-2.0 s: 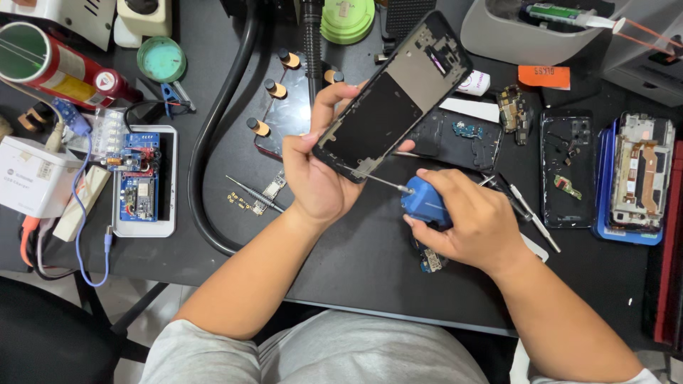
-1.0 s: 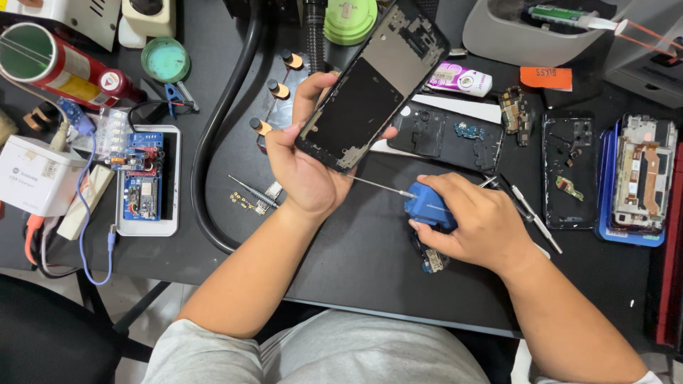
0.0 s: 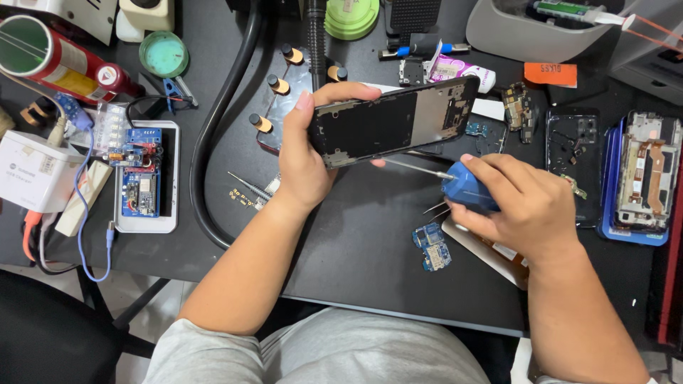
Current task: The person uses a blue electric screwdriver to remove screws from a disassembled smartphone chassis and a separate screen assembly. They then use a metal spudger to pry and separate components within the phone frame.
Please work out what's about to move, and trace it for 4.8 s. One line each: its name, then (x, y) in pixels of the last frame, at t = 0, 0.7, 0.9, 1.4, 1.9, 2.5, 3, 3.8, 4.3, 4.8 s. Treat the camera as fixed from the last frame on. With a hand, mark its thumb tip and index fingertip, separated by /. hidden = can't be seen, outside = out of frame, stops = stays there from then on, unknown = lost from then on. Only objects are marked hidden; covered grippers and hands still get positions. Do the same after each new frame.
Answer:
blue electric screwdriver: (470, 188) (539, 188) (540, 193) (543, 190) (522, 211) (477, 187) (459, 187) (451, 185) (466, 185) (453, 188)
black phone chassis with battery: (394, 121) (405, 206) (393, 227) (393, 233) (384, 227) stops
left hand: (303, 89)/(371, 99) (382, 260)/(418, 245) (377, 275)/(402, 265) (380, 315)/(401, 272) (400, 307)/(408, 264) (444, 150)/(447, 139) (405, 127)/(408, 122) (375, 112)/(383, 111) (410, 123)/(414, 119) (383, 114)/(391, 113)
right hand: (452, 198)/(468, 161) (583, 161)/(526, 126) (581, 162)/(525, 131) (544, 193)/(543, 139) (497, 226)/(530, 176) (468, 208)/(476, 157) (446, 206)/(456, 157) (439, 205)/(453, 156) (452, 202)/(465, 155) (441, 208)/(454, 161)

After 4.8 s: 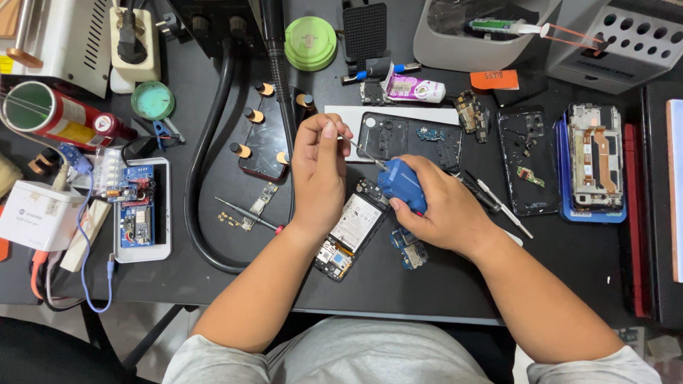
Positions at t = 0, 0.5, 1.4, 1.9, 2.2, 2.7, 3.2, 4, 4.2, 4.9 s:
blue electric screwdriver: (402, 185) (400, 184) (422, 170) (440, 163) (456, 154) (449, 157) (453, 158) (486, 144) stops
left hand: (330, 128)/(337, 126) (324, 131)/(331, 129) (264, 118)/(274, 120) (310, 121)/(320, 128) (352, 137)/(340, 136) (336, 133)/(325, 133) (355, 128)/(346, 126) (369, 156)/(379, 118) (378, 150)/(378, 132) (348, 134)/(312, 92)
right hand: (394, 203)/(400, 161) (391, 203)/(401, 159) (411, 187)/(427, 143) (426, 177)/(445, 136) (440, 166)/(463, 126) (435, 170)/(456, 132) (439, 168)/(460, 131) (469, 151)/(499, 120) (467, 155)/(495, 123) (463, 155)/(491, 118)

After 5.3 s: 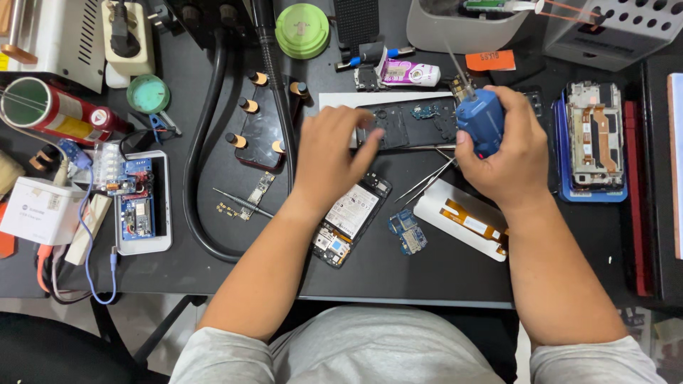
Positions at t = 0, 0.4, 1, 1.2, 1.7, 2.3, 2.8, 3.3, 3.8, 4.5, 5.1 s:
blue electric screwdriver: (480, 121) (514, 112) (572, 100) (588, 94) (458, 141) (429, 150) (423, 150) (408, 162) stops
screen assembly with orange flex cable: (463, 219) (477, 228) (484, 237) (474, 203) (324, 72) (319, 71) (305, 78) (249, 67) (255, 70) stops
left hand: (379, 138)/(368, 123) (442, 241)/(467, 200) (459, 242)/(474, 215) (460, 216)/(472, 184) (323, 103)/(328, 66) (329, 99)/(321, 64) (319, 94)/(309, 50) (275, 75)/(237, 39) (281, 84)/(243, 48) stops
right hand: (462, 128)/(491, 94) (492, 120)/(531, 85) (546, 100)/(586, 72) (568, 92)/(599, 64) (442, 155)/(460, 106) (417, 164)/(423, 119) (417, 167)/(418, 120) (395, 178)/(401, 136) (391, 174)/(401, 136) stops

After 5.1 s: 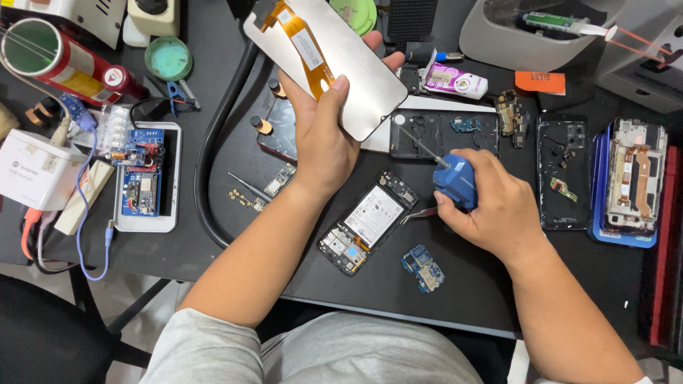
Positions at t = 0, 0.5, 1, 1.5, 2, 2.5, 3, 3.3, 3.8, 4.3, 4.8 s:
blue electric screwdriver: (456, 181) (453, 184) (449, 184) (445, 189) (445, 189) (440, 189) (438, 189) (483, 181) (522, 171) (541, 169) (540, 180)
screen assembly with orange flex cable: (326, 62) (335, 66) (333, 66) (337, 68) (346, 72) (347, 73) (349, 75) (370, 81) (449, 113) (462, 143) (452, 105)
left hand: (345, 80)/(310, 28) (349, 81)/(321, 29) (346, 77)/(322, 30) (346, 79)/(326, 33) (351, 85)/(332, 33) (353, 86)/(333, 35) (352, 88)/(335, 37) (364, 96)/(367, 47) (411, 123)/(416, 83) (401, 116)/(424, 97) (382, 109)/(401, 86)
right hand: (437, 192)/(458, 154) (436, 196)/(454, 156) (433, 196)/(449, 157) (429, 201)/(444, 161) (426, 202)/(446, 164) (424, 202)/(443, 163) (423, 203)/(440, 164) (441, 188)/(479, 154) (504, 159)/(519, 132) (544, 148)/(543, 125) (531, 187)/(541, 140)

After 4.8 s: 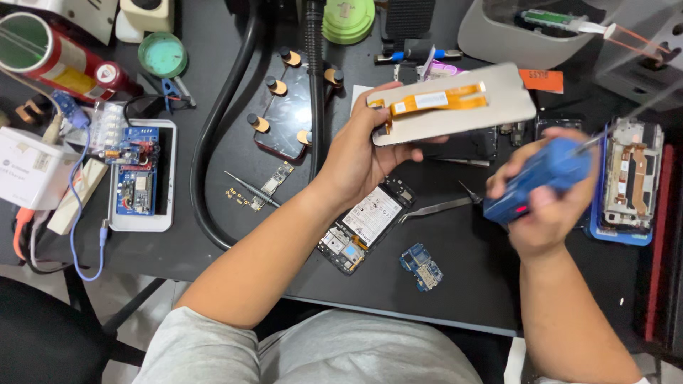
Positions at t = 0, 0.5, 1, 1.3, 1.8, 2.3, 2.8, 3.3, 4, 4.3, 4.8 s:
blue electric screwdriver: (539, 179) (451, 189) (453, 187) (448, 188) (439, 192) (442, 190) (440, 193) (432, 197) (427, 201) (425, 202) (441, 193)
screen assembly with orange flex cable: (451, 103) (418, 68) (418, 70) (418, 70) (420, 72) (420, 72) (417, 70) (419, 73) (421, 71) (416, 67) (408, 63)
left hand: (381, 107)/(400, 84) (343, 83)/(356, 56) (343, 88)/(352, 57) (343, 89)/(355, 58) (348, 91)/(355, 60) (345, 92)/(350, 62) (342, 90)/(348, 58) (347, 93)/(349, 64) (348, 92)/(354, 64) (346, 93)/(353, 62) (345, 92)/(348, 62)
right hand: (530, 187)/(540, 139) (436, 205)/(444, 164) (438, 202)/(446, 164) (433, 201)/(442, 163) (423, 208)/(431, 170) (428, 206)/(436, 167) (426, 208)/(432, 169) (418, 212)/(424, 172) (412, 218)/(417, 178) (411, 220)/(415, 178) (425, 209)/(435, 166)

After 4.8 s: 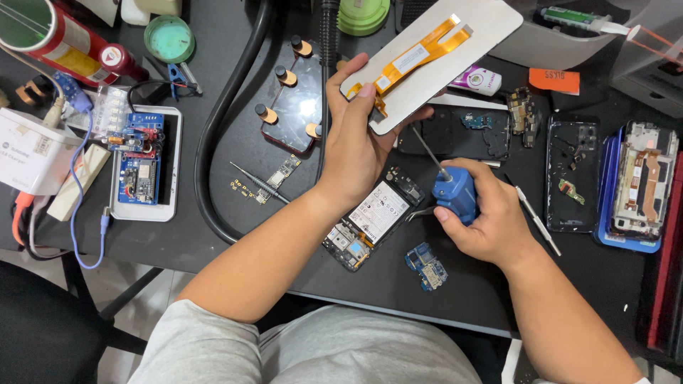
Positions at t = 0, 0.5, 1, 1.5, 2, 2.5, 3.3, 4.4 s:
blue electric screwdriver: (456, 193) (471, 184) (478, 184) (471, 185) (474, 185) (468, 186) (459, 192) (443, 204)
screen assembly with orange flex cable: (430, 58) (404, 81) (374, 86) (360, 81) (360, 82) (356, 79) (354, 79) (360, 82)
left hand: (363, 85)/(366, 53) (410, 115)/(372, 59) (392, 85)/(383, 46) (380, 79)/(369, 39) (381, 82)/(360, 39) stops
right hand: (438, 209)/(451, 166) (452, 195)/(470, 156) (456, 195)/(477, 154) (451, 195)/(468, 155) (452, 194)/(474, 154) (449, 196)/(468, 156) (440, 202)/(455, 162) (425, 217)/(438, 176)

